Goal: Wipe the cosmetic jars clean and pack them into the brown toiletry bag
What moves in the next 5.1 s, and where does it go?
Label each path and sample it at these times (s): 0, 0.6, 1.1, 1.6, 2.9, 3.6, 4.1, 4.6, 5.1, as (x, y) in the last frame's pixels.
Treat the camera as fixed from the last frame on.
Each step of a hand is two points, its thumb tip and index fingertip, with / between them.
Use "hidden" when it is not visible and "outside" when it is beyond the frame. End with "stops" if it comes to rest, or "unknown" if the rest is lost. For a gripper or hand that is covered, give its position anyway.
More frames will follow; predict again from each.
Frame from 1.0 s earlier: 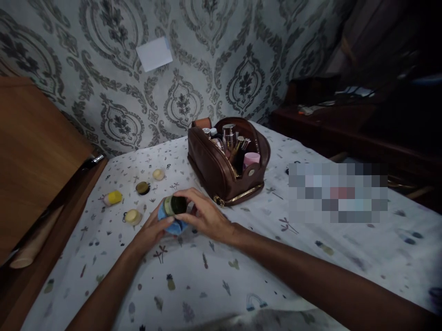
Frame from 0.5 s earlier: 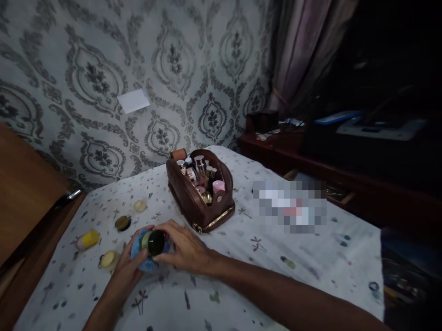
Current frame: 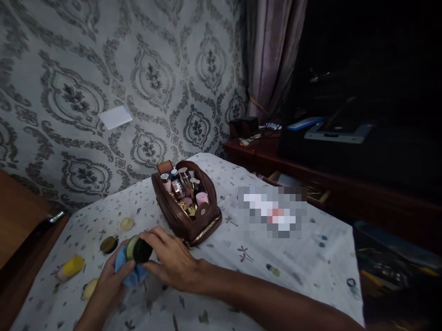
green jar with dark lid: (139, 250) (177, 184) (183, 178) hidden hidden hidden hidden hidden hidden
blue cloth: (129, 267) (160, 211) (181, 206) (178, 210) hidden (174, 200) (150, 243) (133, 259) (68, 275)
left hand: (134, 255)/(134, 240) (169, 209)/(173, 204) (183, 204)/(188, 207) (178, 209)/(178, 214) unknown
right hand: (141, 265)/(135, 238) (176, 192)/(175, 170) (185, 184)/(182, 173) (186, 196)/(183, 191) (184, 178)/(182, 182) (204, 191)/(202, 198) (196, 250)/(195, 258) (159, 275)/(156, 285) (142, 276)/(145, 278)

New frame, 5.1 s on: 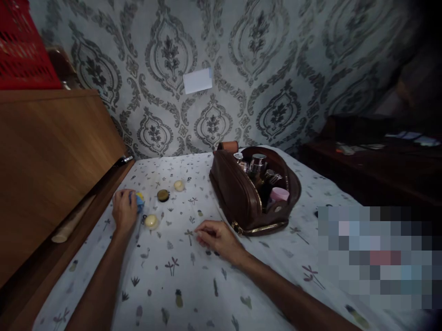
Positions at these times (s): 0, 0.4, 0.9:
blue cloth: (138, 203) (139, 204) (147, 208)
jar with yellow lid: (139, 197) (140, 198) (150, 194)
left hand: (135, 193)/(137, 193) (145, 199)/(138, 196) (154, 196)/(147, 192)

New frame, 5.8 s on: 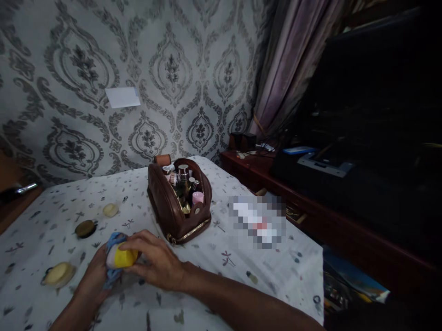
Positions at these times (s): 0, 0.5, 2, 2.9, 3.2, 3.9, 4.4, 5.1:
blue cloth: (113, 256) (117, 227) (158, 213) (163, 211) (145, 252) (82, 263) (123, 251) (116, 247)
jar with yellow lid: (121, 257) (130, 231) (182, 194) stops
left hand: (126, 245)/(122, 242) (135, 217)/(133, 207) (157, 207)/(173, 194) (161, 218)/(175, 193) (139, 257)/(157, 234) (78, 264)/(89, 243) (123, 248)/(126, 229) (113, 244)/(118, 234)
right hand: (120, 275)/(116, 248) (128, 249)/(127, 217) (187, 195)/(188, 198) (204, 211)/(193, 217) (197, 222)/(183, 218) (107, 270)/(103, 260) (126, 243)/(128, 238) (116, 257)/(122, 242)

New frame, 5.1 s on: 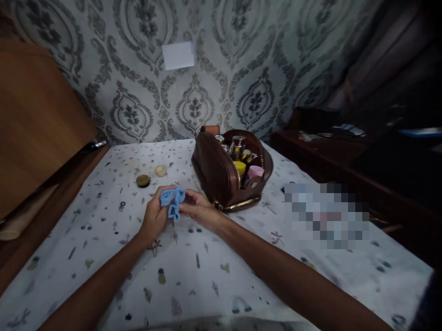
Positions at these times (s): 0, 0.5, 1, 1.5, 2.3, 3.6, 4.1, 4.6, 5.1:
blue cloth: (173, 200) (164, 196) (172, 206) (165, 205) stops
pale yellow cream jar: hidden hidden (181, 198) (176, 206) (174, 206) (180, 195) stops
left hand: (172, 198)/(173, 191) (151, 184)/(159, 184) (176, 202)/(175, 192) (170, 196)/(169, 202) (167, 193)/(167, 203) (173, 195)/(176, 189) stops
right hand: (177, 208)/(176, 198) (175, 205)/(177, 194) (178, 200)/(178, 197) (171, 213)/(175, 204) (170, 214)/(173, 204) (176, 198)/(178, 195) stops

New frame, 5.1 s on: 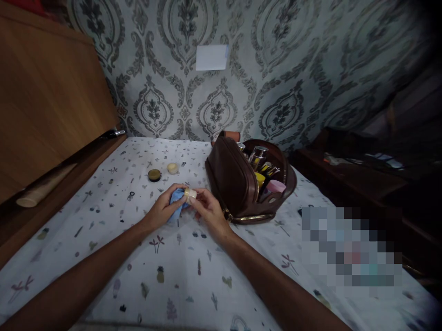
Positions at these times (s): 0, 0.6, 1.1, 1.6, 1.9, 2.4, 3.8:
blue cloth: (176, 202) (178, 204) (171, 194) (178, 203) (179, 204) (179, 206) (175, 202)
pale yellow cream jar: (190, 195) (191, 196) (192, 197) (186, 206) (187, 208) (187, 210) (189, 201)
left hand: (186, 195)/(189, 189) (188, 198)/(190, 192) (169, 180)/(175, 178) (187, 201)/(186, 200) (187, 201)/(186, 201) (187, 205)/(188, 201) (184, 197)/(186, 191)
right hand: (191, 196)/(191, 195) (190, 197)/(190, 197) (198, 190)/(193, 202) (189, 199)/(186, 207) (189, 198)/(188, 206) (191, 197)/(185, 209) (187, 201)/(188, 200)

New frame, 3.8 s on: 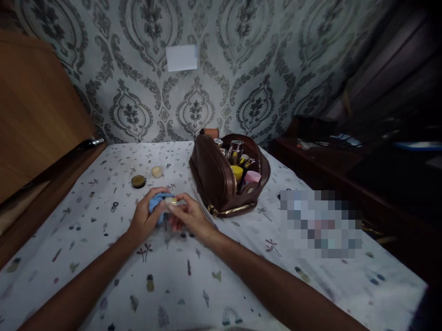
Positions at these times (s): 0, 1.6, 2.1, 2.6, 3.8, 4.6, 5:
blue cloth: (157, 206) hidden (154, 212) (164, 196) (218, 191) (217, 194) (163, 169)
pale yellow cream jar: (171, 203) hidden (165, 211) (178, 201) (226, 159) stops
small clear cream jar: (157, 171) (157, 171) (157, 171) (157, 171) (157, 171) (157, 171) (163, 178)
right hand: (168, 204)/(172, 202) (166, 203)/(172, 211) (160, 213)/(170, 206) (180, 206)/(181, 185) (233, 155)/(230, 151) (211, 223)/(201, 215) (197, 221)/(189, 213)

